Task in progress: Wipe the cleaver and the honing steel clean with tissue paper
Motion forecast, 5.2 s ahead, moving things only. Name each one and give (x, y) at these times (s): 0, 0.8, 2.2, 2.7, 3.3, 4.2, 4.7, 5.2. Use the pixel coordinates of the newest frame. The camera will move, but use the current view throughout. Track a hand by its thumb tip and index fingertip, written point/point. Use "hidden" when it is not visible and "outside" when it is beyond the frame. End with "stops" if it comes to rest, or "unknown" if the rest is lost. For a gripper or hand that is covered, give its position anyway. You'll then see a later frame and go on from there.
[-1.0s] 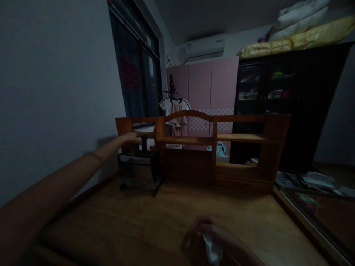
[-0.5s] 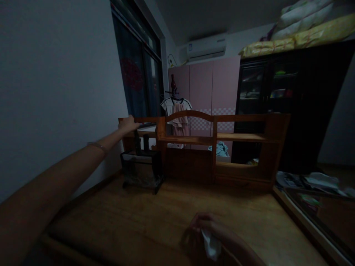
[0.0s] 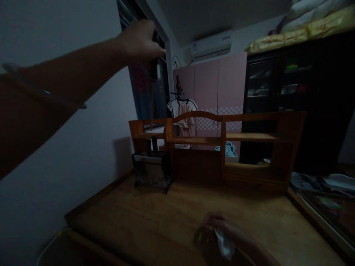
black-handled honing steel: (153, 83) (239, 199) (206, 181) (217, 193) (212, 186) (221, 196) (222, 197) (223, 198)
white tissue paper: (225, 243) (232, 210) hidden (218, 194) (216, 189) (213, 196) stops
left hand: (165, 57)/(153, 49) (204, 181)/(203, 183) (202, 195)/(195, 202) (206, 207)/(199, 210) (204, 201)/(196, 206) (206, 210)/(200, 214) (207, 210)/(202, 214) (208, 211)/(204, 215)
right hand: (209, 223)/(206, 226) (231, 188)/(228, 186) unknown

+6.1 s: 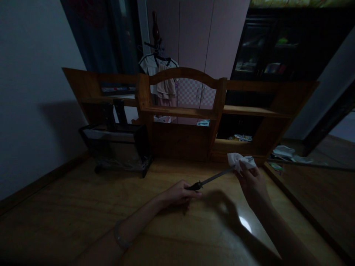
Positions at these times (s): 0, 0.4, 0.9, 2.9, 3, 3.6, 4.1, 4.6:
black-handled honing steel: (214, 177) (214, 178) (214, 177) (199, 162) (199, 161) (208, 171) (208, 170) (211, 173)
white tissue paper: (214, 175) (210, 178) (218, 173) (222, 169) (212, 173) (218, 167) (222, 167) (223, 168)
left hand: (200, 195)/(189, 199) (200, 196)/(194, 199) (201, 196)/(192, 199) (185, 169)/(185, 191) (185, 169)/(185, 190) (193, 174)/(187, 195) (192, 174)/(187, 195) (194, 177)/(187, 197)

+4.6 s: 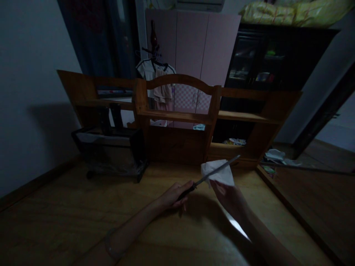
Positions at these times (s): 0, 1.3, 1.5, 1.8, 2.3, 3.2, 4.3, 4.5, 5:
black-handled honing steel: (206, 177) (211, 184) (209, 185) (210, 184) (211, 185) (208, 185) stops
white tissue paper: (218, 172) (208, 186) (208, 184) (208, 185) (208, 186) (210, 184) (208, 185) stops
left hand: (190, 181)/(183, 202) (194, 187)/(187, 205) (193, 187)/(189, 207) (194, 193)/(194, 205) (195, 193)/(195, 204) (196, 192)/(192, 208) (196, 193)/(191, 206) (196, 193)/(191, 206) (197, 197)/(193, 207)
right hand: (220, 180)/(221, 176) (203, 191)/(201, 188) (203, 191)/(201, 190) (204, 191)/(202, 191) (203, 192)/(202, 192) (207, 187)/(203, 186) (205, 188)/(202, 188) stops

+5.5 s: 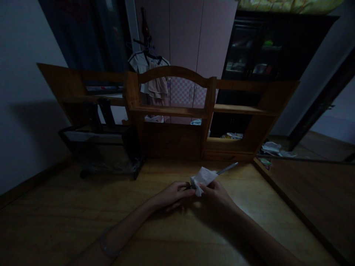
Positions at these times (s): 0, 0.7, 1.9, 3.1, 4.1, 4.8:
white tissue paper: (203, 178) (203, 180) (204, 179) (214, 171) (203, 178) (203, 179)
left hand: (194, 190)/(197, 192) (195, 197)/(194, 195) (194, 197)/(193, 196) stops
right hand: (200, 184)/(196, 183) (198, 188)/(196, 183) (201, 184)/(198, 182) (210, 175)/(208, 173) (200, 185)/(197, 183) (199, 187)/(197, 181)

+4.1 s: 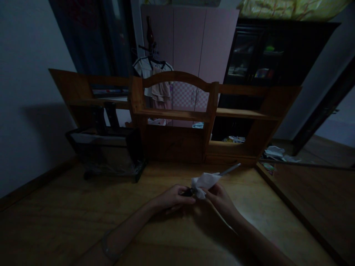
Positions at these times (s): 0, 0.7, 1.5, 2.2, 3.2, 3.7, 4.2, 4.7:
white tissue paper: (205, 183) (205, 183) (205, 184) (205, 183) (205, 183) (223, 169) (223, 168) (208, 180)
left hand: (194, 200)/(193, 202) (195, 201)/(193, 202) (195, 201)/(193, 203) (195, 201)/(193, 203) (195, 202)/(195, 202) (195, 200)/(192, 202) (194, 198)/(192, 202) (189, 186)/(192, 200)
right hand: (202, 189)/(199, 187) (201, 191)/(199, 185) (203, 186)/(201, 187) (202, 189)/(199, 186) (202, 191)/(199, 186) (220, 171)/(217, 171) (220, 172)/(217, 170) (205, 184)/(201, 183)

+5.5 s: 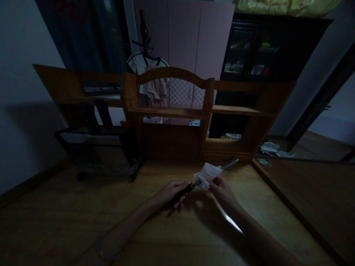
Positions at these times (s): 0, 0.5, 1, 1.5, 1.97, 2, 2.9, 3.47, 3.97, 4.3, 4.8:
white tissue paper: (207, 174) (215, 170) (230, 162) (227, 163) (210, 173) (210, 173) (234, 160) (204, 177) (204, 178) (207, 175) (228, 161)
right hand: (205, 178)/(201, 177) (211, 173)/(208, 170) (228, 163)/(224, 164) (224, 166)/(221, 163) (208, 177)/(204, 173) (207, 177)/(204, 173) (226, 169)/(226, 161) (203, 182)/(200, 179) (202, 182)/(199, 180) (206, 179)/(203, 176) (224, 166)/(221, 167)

